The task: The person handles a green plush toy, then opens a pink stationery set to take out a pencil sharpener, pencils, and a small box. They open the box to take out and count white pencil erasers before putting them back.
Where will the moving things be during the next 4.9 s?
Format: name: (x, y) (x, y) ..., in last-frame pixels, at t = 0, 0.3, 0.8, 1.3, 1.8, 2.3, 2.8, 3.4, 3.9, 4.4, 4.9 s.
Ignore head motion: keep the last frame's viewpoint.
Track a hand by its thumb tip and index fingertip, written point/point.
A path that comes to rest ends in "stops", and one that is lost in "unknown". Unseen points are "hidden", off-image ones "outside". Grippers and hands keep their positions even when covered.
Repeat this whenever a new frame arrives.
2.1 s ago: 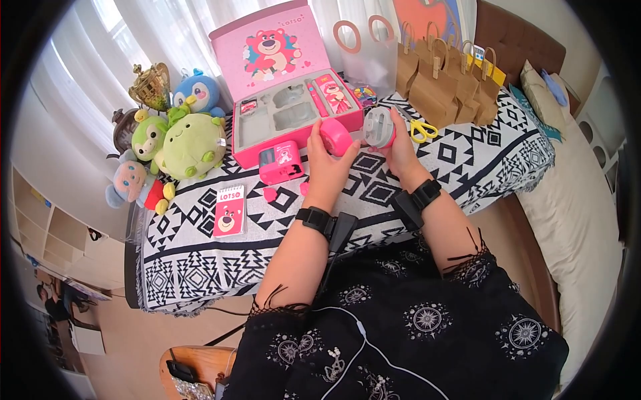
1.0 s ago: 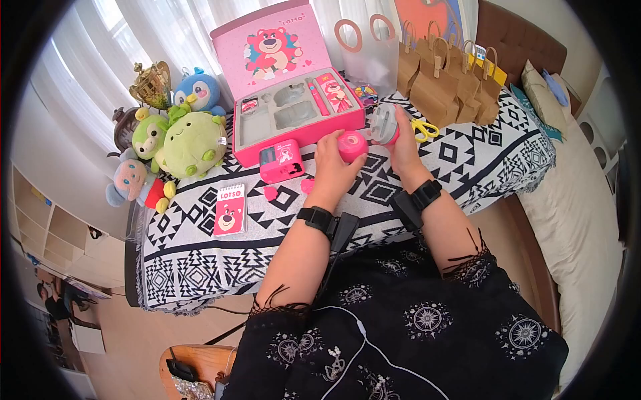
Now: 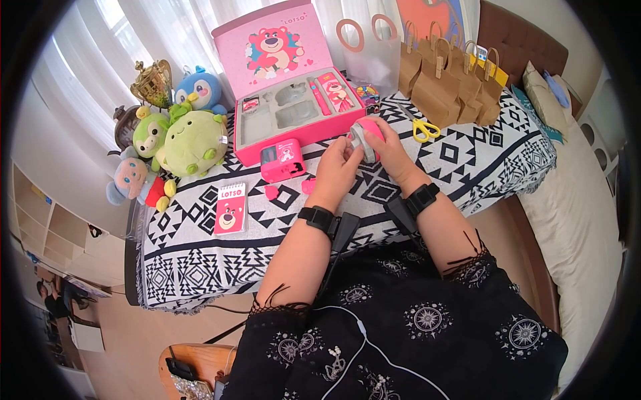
gray round mini vacuum core: (363, 143) (363, 143) (363, 141) (364, 141) (363, 147) (363, 147) (344, 139) (339, 139) (339, 138) (355, 132) (366, 126)
pink round mini vacuum base: (373, 131) (373, 131) (373, 129) (375, 128) (369, 133) (370, 132) (379, 131) (382, 121) (370, 126) hidden hidden
left hand: (361, 148)/(352, 155) (361, 146)/(354, 156) (360, 144)/(354, 148) (363, 146)/(357, 142) (361, 147)/(352, 153) (358, 145)/(359, 157) (332, 135)/(348, 148) (322, 131)/(345, 136) (322, 132)/(345, 135) (342, 137)/(361, 143) (354, 141)/(363, 142)
right hand: (362, 132)/(359, 123) (362, 131)/(360, 123) (365, 130)/(361, 121) (369, 128)/(363, 120) (367, 128)/(356, 128) (369, 127)/(356, 128) (381, 117)/(369, 115) (369, 118)/(381, 109) (364, 123)/(380, 113) (352, 151)/(360, 120) (360, 141)/(369, 116)

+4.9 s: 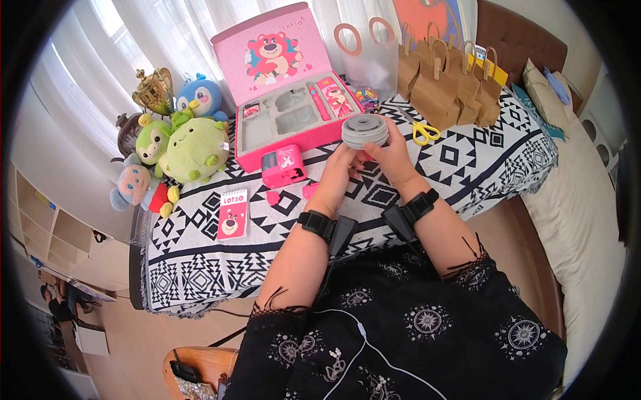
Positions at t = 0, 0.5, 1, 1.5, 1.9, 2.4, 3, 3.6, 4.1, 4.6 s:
gray round mini vacuum core: (365, 131) (368, 130) (372, 138) (370, 144) (370, 143) (370, 143) (372, 145) (368, 151) stops
left hand: (353, 146)/(362, 146) (343, 141)/(342, 130) (355, 148)/(351, 133) (363, 155)/(355, 134) (361, 154)/(352, 135) (369, 159)/(355, 133) stops
right hand: (359, 145)/(368, 120) (365, 139)/(378, 111) (380, 132)/(371, 117) (376, 134)/(363, 122) (373, 137)/(364, 115) (384, 126)/(366, 122) (390, 113)/(354, 135) (387, 116)/(350, 147) stops

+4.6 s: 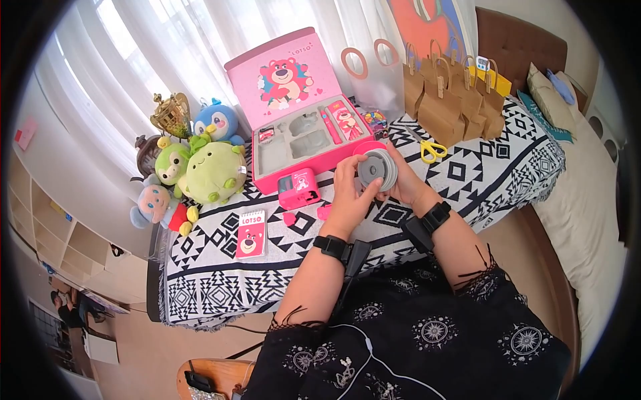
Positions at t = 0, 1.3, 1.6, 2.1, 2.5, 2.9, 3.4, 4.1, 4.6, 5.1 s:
left hand: (380, 182)/(364, 159) (365, 175)/(353, 164) (359, 171)/(351, 167) (352, 167)/(354, 168) (350, 164)/(354, 165) (365, 168)/(361, 162) (369, 172)/(361, 161) (374, 176)/(363, 159) (366, 170)/(357, 159) (369, 173)/(359, 161)
right hand: (390, 139)/(364, 165) (371, 164)/(357, 166) (361, 176)/(357, 163) (355, 193)/(358, 157) (354, 192)/(357, 151) (366, 164)/(365, 146) (371, 158)/(365, 153) (384, 143)/(365, 162) (371, 155)/(362, 158) (376, 150)/(365, 163)

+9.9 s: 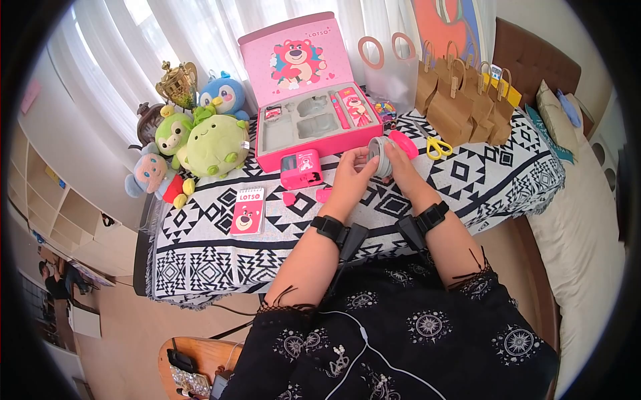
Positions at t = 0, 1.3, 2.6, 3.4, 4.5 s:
right hand: (385, 142)/(374, 146) (385, 142)/(371, 149) (368, 164)/(370, 140) (375, 155)/(376, 139) (389, 137)/(372, 148)

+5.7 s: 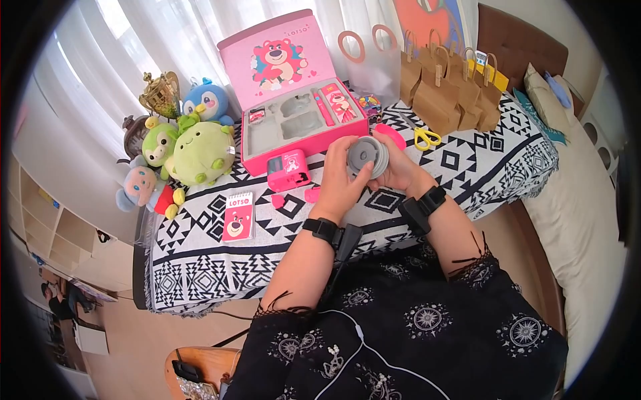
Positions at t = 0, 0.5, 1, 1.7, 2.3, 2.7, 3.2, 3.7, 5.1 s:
gray round mini vacuum core: (368, 157) (366, 159) (358, 161) (362, 159) (359, 168) stops
left hand: (371, 166)/(356, 139) (376, 169)/(351, 132) (351, 154)/(350, 138) (362, 159)/(352, 145) (351, 154)/(350, 151) (350, 155)/(349, 152) (345, 154)/(346, 153) stops
right hand: (375, 129)/(356, 155) (367, 135)/(351, 162) (357, 145)/(348, 155) (367, 134)/(356, 149) (357, 146)/(351, 156) (357, 147)/(352, 156) (351, 154)/(353, 158) (346, 162)/(352, 155) (349, 162)/(353, 156)

